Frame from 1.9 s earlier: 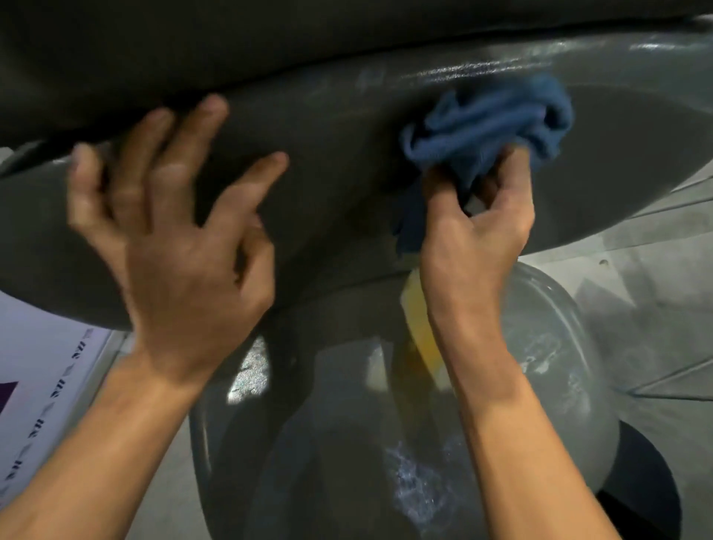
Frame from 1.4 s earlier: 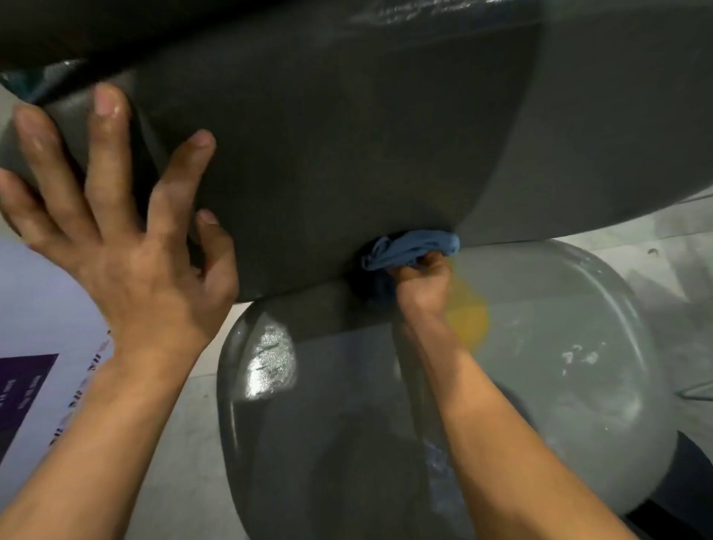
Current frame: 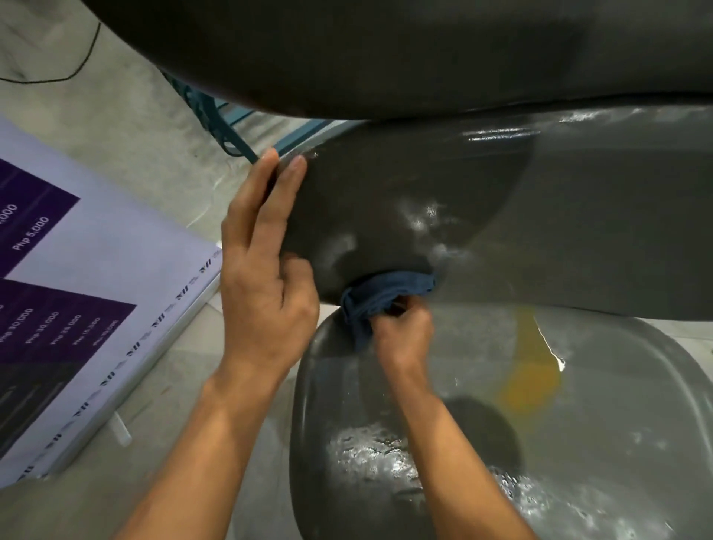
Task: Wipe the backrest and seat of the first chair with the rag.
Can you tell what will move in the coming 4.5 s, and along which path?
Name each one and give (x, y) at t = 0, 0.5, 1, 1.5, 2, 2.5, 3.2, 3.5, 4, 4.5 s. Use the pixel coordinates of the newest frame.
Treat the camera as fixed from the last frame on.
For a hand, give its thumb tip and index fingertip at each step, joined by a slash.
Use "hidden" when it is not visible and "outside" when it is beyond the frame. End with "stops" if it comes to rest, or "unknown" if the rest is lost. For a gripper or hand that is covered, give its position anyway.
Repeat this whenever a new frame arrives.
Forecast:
blue rag: (381, 293) (366, 211) (306, 217) (301, 267) (297, 296) (447, 309) (438, 329) (477, 320) (665, 362) (458, 336)
left hand: (285, 256)/(285, 163) (376, 263)/(319, 199) (270, 230)/(237, 184) unknown
right hand: (374, 317)/(372, 303) (328, 261)/(320, 232) (531, 172)/(527, 153) (579, 165)/(579, 155) (626, 204)/(624, 194) (583, 334)/(575, 330) (604, 471)/(667, 454) (585, 474)/(665, 456) (582, 471)/(662, 455) (584, 470)/(671, 459)

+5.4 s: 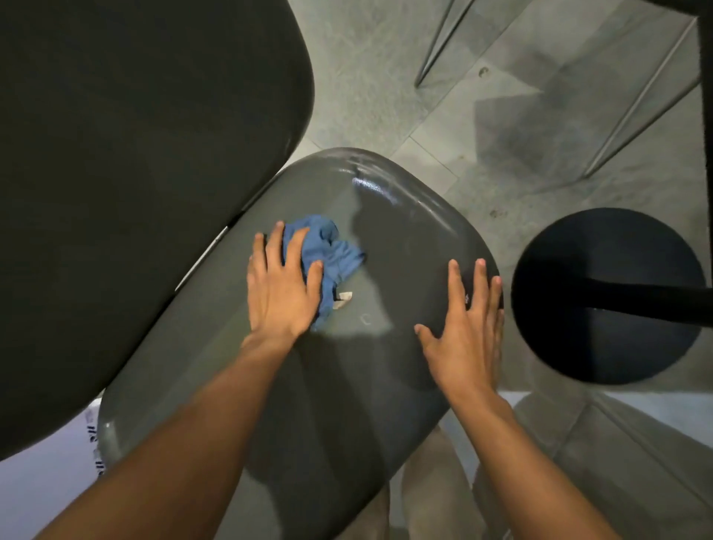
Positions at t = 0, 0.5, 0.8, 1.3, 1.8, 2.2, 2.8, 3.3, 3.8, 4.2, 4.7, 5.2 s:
blue rag: (323, 256) (417, 281) (348, 267) (439, 221) (404, 181) (432, 340) (429, 339) (224, 399) (361, 284) (213, 406) (375, 354) (283, 294)
left hand: (314, 263)/(300, 233) (408, 300)/(408, 257) (336, 280)/(329, 241) (432, 256)/(435, 222) (398, 203)/(393, 168) (413, 367)/(425, 343) (423, 376)/(437, 341) (214, 412)/(200, 387) (362, 307)/(355, 271) (203, 424)/(187, 398) (361, 381)/(366, 340) (286, 316)/(264, 280)
right hand: (420, 327)/(459, 261) (433, 319)/(466, 261) (438, 323)/(472, 260) (454, 308)/(475, 262) (469, 292)/(487, 260) (517, 274)/(517, 259) (471, 286)/(490, 262) (406, 334)/(447, 267) stops

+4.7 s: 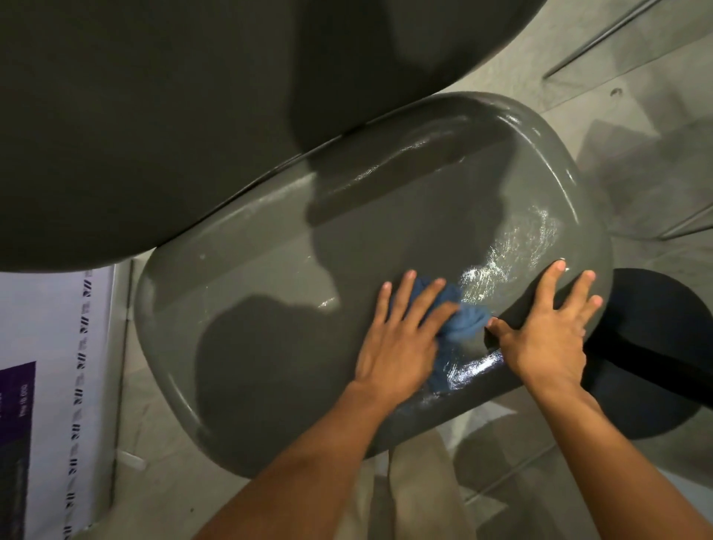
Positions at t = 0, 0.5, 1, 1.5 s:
blue rag: (448, 321) (379, 225) (385, 367) (520, 297)
left hand: (424, 341)/(442, 304) (375, 248)/(363, 203) (364, 383)/(384, 345) (511, 333)/(533, 283)
right hand: (490, 320)/(563, 264) (489, 318)/(564, 262) (552, 341)/(559, 273) (561, 339)/(568, 278)

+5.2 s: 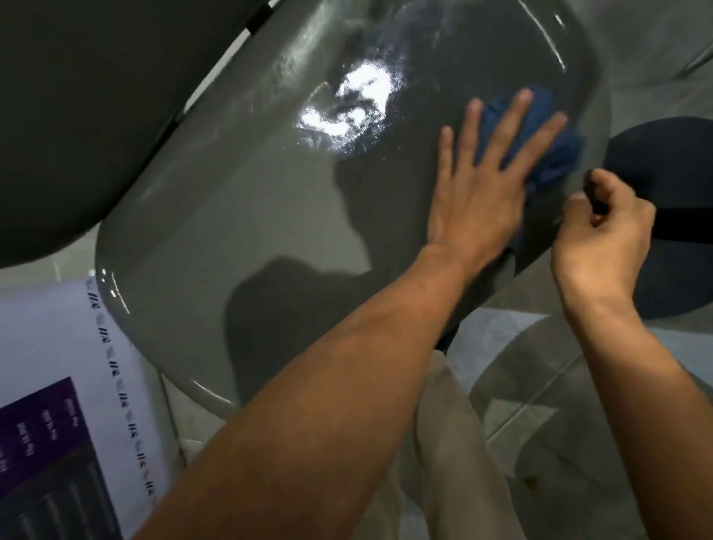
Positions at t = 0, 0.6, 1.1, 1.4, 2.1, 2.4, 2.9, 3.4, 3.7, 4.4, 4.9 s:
blue rag: (529, 143) (234, 226) (353, 138) (203, 192) (251, 268) (250, 311) (250, 462) hidden hidden hidden hidden
left hand: (512, 188)/(547, 121) (223, 239)/(211, 199) (339, 170)/(335, 120) (199, 221)/(178, 183) (256, 321)/(252, 283) (246, 322)/(253, 286) (254, 529)/(234, 449) unknown
right hand: (581, 191)/(595, 169) (399, 214)/(469, 129) (393, 222)/(471, 131) (388, 215)/(473, 130) (398, 222)/(467, 133) (380, 300)/(411, 234) (249, 496)/(293, 378) unknown

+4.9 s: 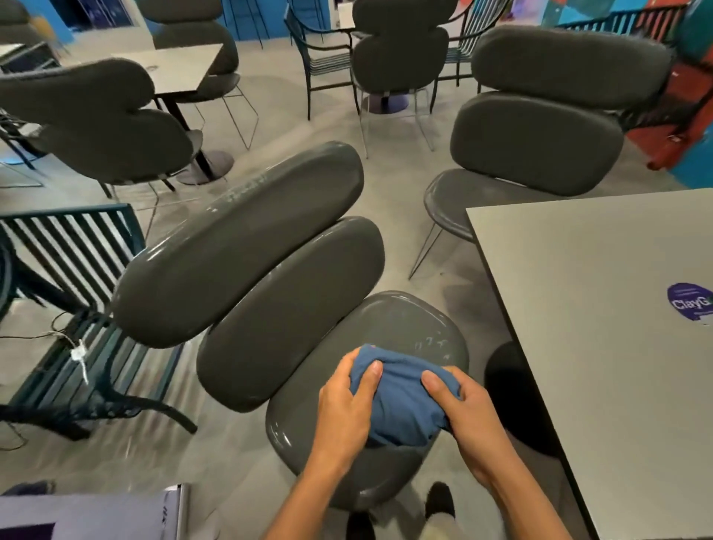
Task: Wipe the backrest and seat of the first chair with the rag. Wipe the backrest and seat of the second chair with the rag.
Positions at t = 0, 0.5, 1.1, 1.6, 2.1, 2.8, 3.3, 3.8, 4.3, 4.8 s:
blue rag: (401, 397) (398, 416) (305, 422) (166, 432) (139, 350) (150, 256) (167, 248) (175, 248) (206, 222) (236, 198)
left hand: (377, 362)/(375, 347) (367, 376)/(367, 375) (270, 392)/(269, 389) (130, 400)/(138, 393) (109, 320)/(110, 316) (146, 215)/(144, 216) (183, 207)/(181, 206) (197, 205)/(196, 203) (231, 183)/(236, 183) (261, 165)/(262, 160)
right hand: (422, 372)/(418, 378) (417, 382)/(407, 386) (331, 385)/(329, 408) (198, 392)/(218, 421) (172, 315)/(173, 339) (187, 224)/(185, 241) (207, 227)/(203, 236) (215, 230)/(211, 243) (240, 210)/(236, 225) (270, 188)/(266, 205)

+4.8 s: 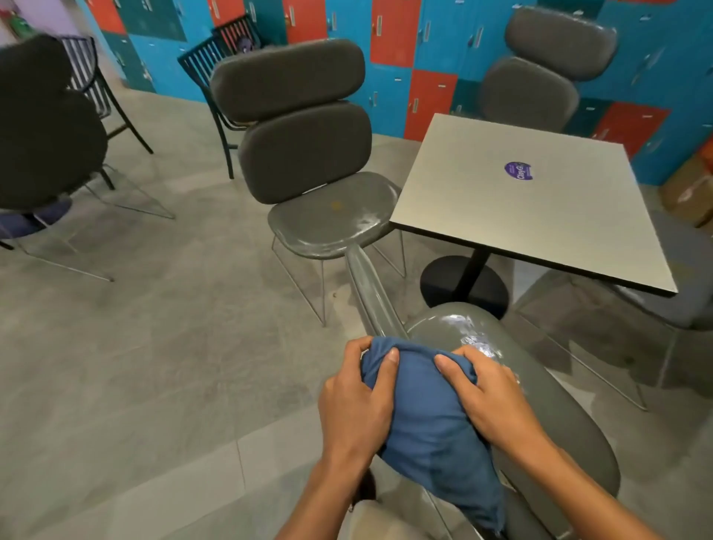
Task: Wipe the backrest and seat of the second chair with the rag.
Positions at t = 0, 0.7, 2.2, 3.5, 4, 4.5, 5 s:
blue rag: (429, 423) (354, 281) (267, 108) (268, 54) (299, 51) (289, 56) (243, 68)
left hand: (392, 353)/(381, 346) (332, 239)/(328, 238) (253, 89)/(248, 92) (266, 44)/(254, 32) (307, 51)/(298, 42) (288, 53)/(279, 48) (248, 60)/(233, 57)
right hand: (440, 358)/(453, 380) (373, 246)/(376, 259) (279, 91)/(288, 103) (275, 37)/(274, 37) (322, 38)/(323, 46) stops

